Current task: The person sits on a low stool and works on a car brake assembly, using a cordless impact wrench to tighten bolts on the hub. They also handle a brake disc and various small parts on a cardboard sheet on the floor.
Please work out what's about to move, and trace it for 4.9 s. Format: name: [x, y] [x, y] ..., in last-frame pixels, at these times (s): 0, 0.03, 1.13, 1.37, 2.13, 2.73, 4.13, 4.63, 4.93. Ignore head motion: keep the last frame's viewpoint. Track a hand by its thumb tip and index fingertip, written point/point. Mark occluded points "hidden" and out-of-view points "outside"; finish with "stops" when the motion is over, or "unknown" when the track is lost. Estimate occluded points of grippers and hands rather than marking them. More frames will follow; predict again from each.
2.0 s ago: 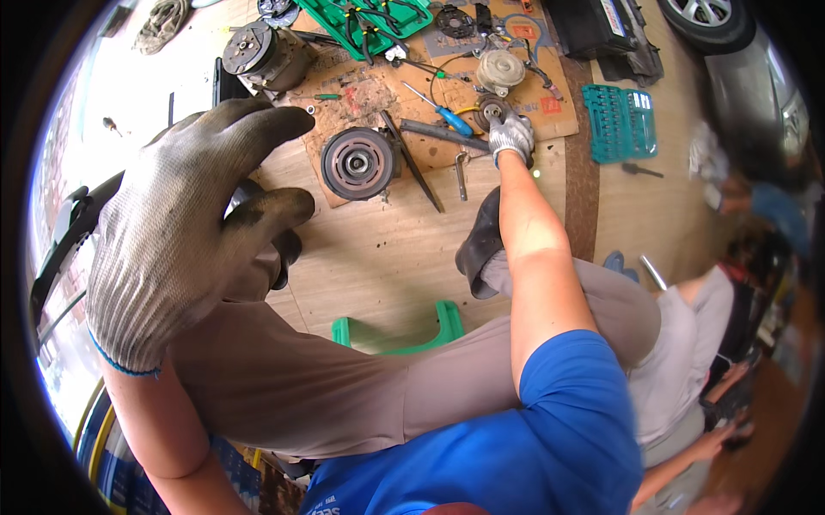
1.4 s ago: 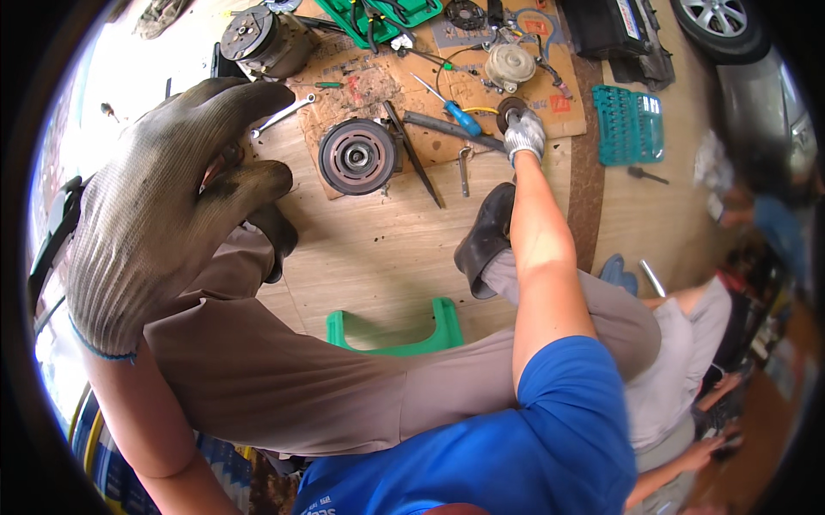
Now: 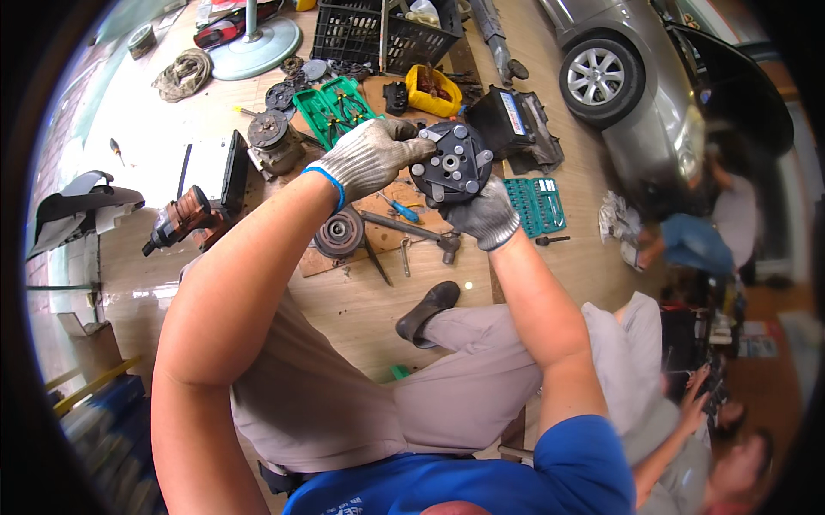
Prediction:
round metal clutch plate: [451, 162] [453, 162] [478, 154] [483, 151] [464, 139] [469, 138] [503, 132] [522, 152] [523, 143]
left hand: [434, 146]/[414, 147] [436, 145]/[416, 147] [436, 155]/[436, 126] [391, 106]/[383, 95] [435, 113]/[430, 135] [430, 81]/[427, 105] [332, 172]/[316, 164] [334, 225]/[316, 223] [332, 225]/[314, 222]
right hand: [481, 144]/[435, 131] [482, 143]/[440, 130] [523, 136]/[479, 115] [527, 132]/[481, 115] [499, 120]/[471, 107] [500, 111]/[472, 106] [553, 115]/[510, 102] [574, 140]/[522, 119] [562, 129]/[521, 111]

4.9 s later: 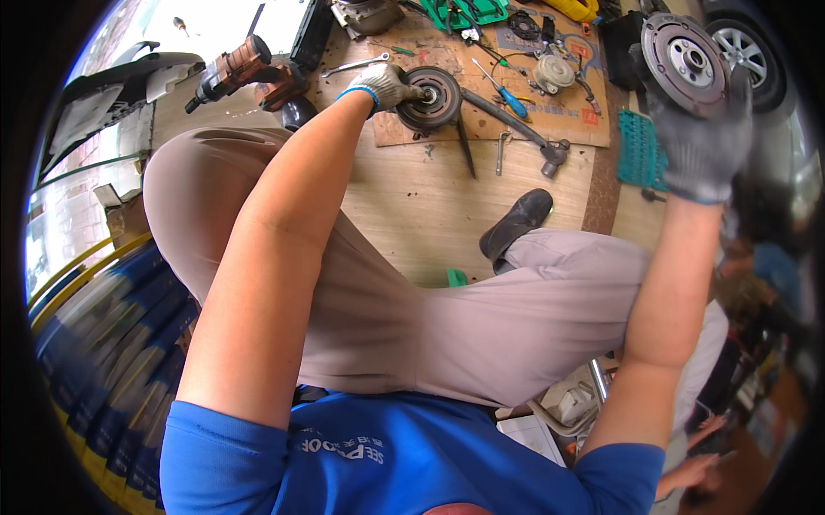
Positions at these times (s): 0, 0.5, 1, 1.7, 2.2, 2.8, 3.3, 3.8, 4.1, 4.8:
round metal clutch plate: [686, 63] [682, 60] [692, 73] [699, 78] [688, 74] [604, 69] [629, 107] [642, 111] [641, 110] [622, 112]
left hand: [422, 95]/[401, 88] [420, 95]/[401, 87] [415, 94]/[417, 85] [414, 95]/[415, 82] [443, 23]/[437, 14] [557, 67]/[566, 47] [591, 81]/[596, 80] [606, 99]/[604, 85] [603, 101]/[603, 87] [587, 99]/[586, 103]
right hand: [737, 70]/[688, 28] [749, 68]/[700, 23] [763, 84]/[715, 38] [765, 81]/[734, 37] [755, 94]/[698, 27] [653, 65]/[612, 20] [637, 105]/[646, 76] [700, 98]/[653, 68] [701, 100]/[659, 69] [654, 85]/[632, 71]

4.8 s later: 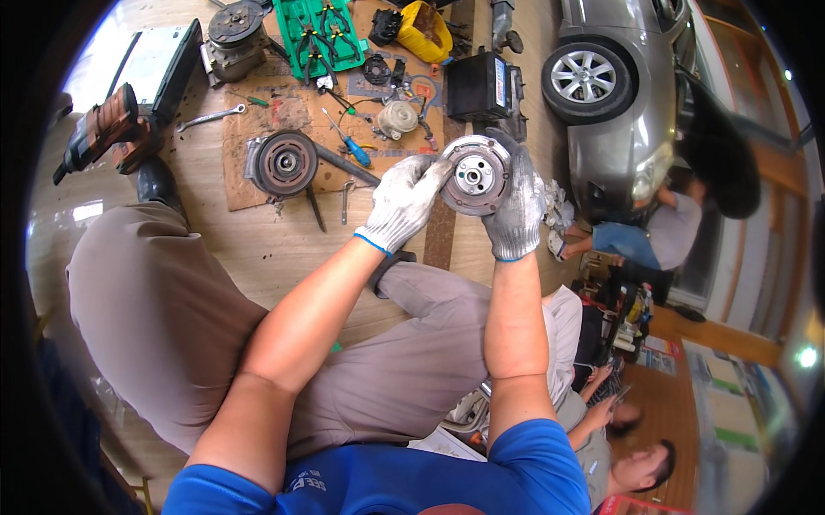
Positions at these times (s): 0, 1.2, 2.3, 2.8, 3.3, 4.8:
round metal clutch plate: [474, 175] [429, 170] [288, 162] [289, 160] [291, 161] [297, 162]
left hand: [444, 166]/[439, 164] [415, 166]/[435, 167] [361, 233]/[365, 230] [365, 237]/[369, 235] [366, 238]/[370, 238] [346, 227]/[346, 228]
right hand: [508, 153]/[489, 138] [412, 210]/[454, 123] [291, 195]/[298, 124] [290, 184]/[309, 124] [297, 196]/[308, 128] [299, 164]/[326, 128]

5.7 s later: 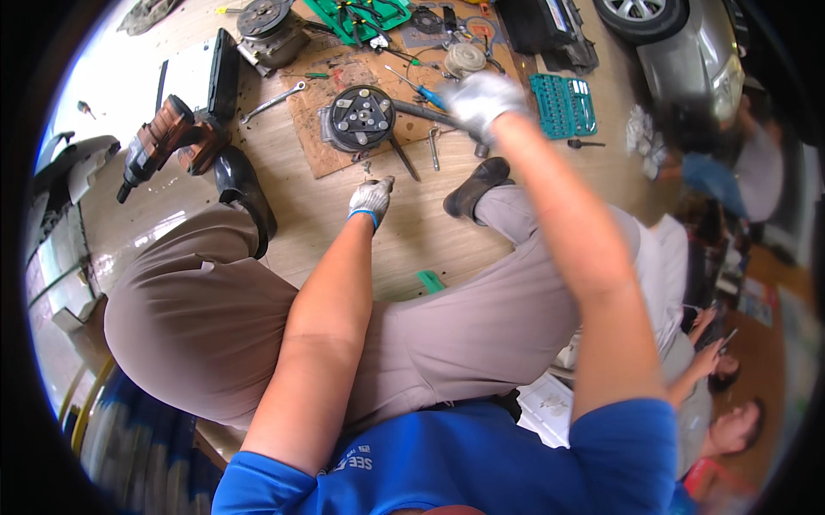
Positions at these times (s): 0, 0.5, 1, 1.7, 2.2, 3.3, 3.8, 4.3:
left hand: [390, 176]/[385, 189] [308, 114]/[285, 120] [356, 116]/[328, 101] [352, 116]/[328, 97] [346, 109]/[346, 89] [330, 84]/[344, 39] [304, 73]/[348, 22] [314, 63]/[353, 16]
right hand: [437, 85]/[466, 97] [584, 33]/[579, 37] [695, 84]/[673, 75] [690, 137]/[666, 117] [691, 125]/[666, 107] [479, 103]/[484, 101] [442, 86]/[453, 90] [451, 96]/[469, 97]

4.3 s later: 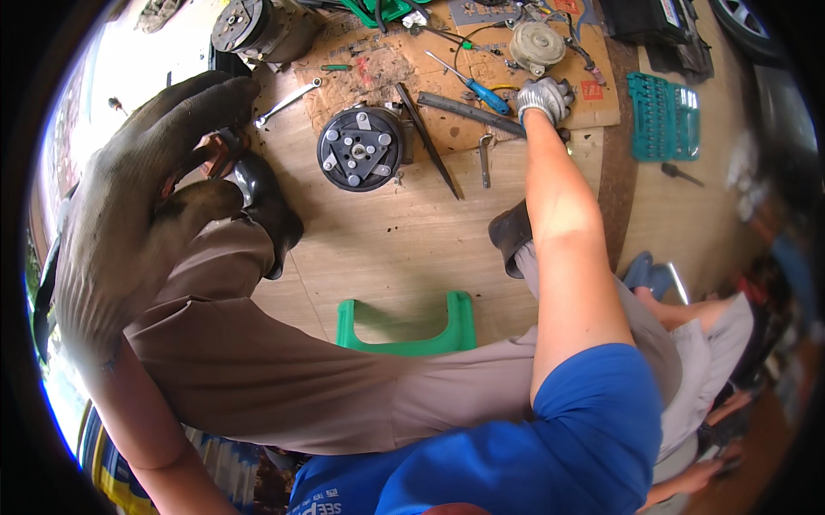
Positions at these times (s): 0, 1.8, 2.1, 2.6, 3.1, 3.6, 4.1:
left hand: [192, 201]/[232, 84] [285, 42]/outside unknown

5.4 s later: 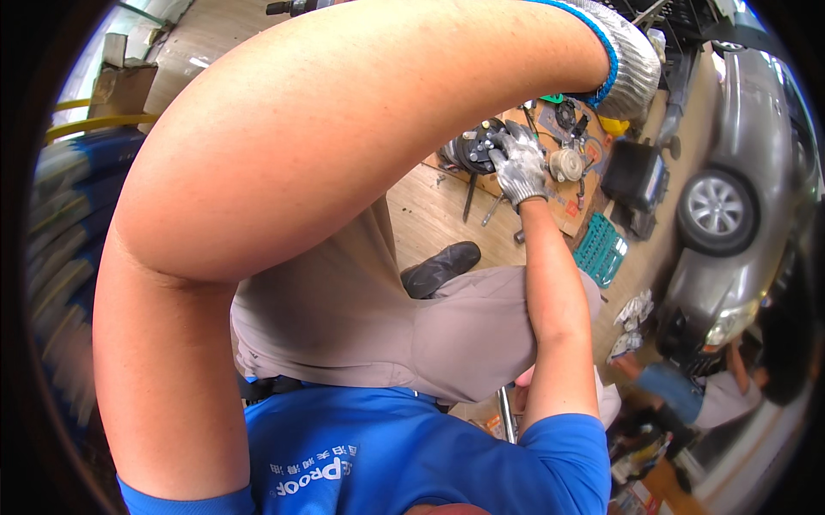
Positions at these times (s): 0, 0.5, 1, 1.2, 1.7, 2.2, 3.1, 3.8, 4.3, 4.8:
left hand: [612, 97]/[605, 90] [607, 99]/[603, 95] [608, 100]/[600, 96] [605, 101]/[594, 94] [612, 109]/[598, 97] [620, 118]/[600, 103] [611, 117]/[597, 104] [600, 101]/[584, 86] [596, 107]/[580, 92] [616, 122]/[587, 92]

